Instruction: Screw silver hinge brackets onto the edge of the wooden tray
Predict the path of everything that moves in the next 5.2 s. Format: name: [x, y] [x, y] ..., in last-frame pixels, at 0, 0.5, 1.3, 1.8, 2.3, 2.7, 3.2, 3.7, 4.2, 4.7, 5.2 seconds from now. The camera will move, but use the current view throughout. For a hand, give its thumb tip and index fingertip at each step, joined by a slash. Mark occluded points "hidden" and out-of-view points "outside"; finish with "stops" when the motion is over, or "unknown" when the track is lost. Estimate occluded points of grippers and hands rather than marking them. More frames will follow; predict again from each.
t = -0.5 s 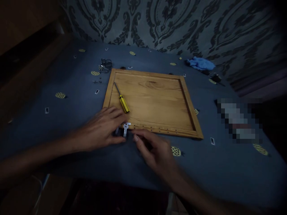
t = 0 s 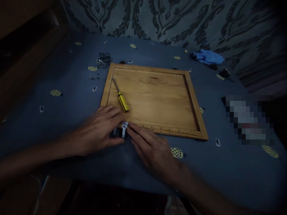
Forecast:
left hand: [123, 136]/[124, 126] [123, 137]/[124, 126] [124, 138]/[124, 127] [124, 138]/[125, 127] [124, 137]/[124, 128] [125, 137]/[125, 128] [125, 137]/[125, 127] [125, 137]/[124, 128] [125, 138]/[125, 128] [123, 143]/[124, 124] [124, 141]/[123, 127]

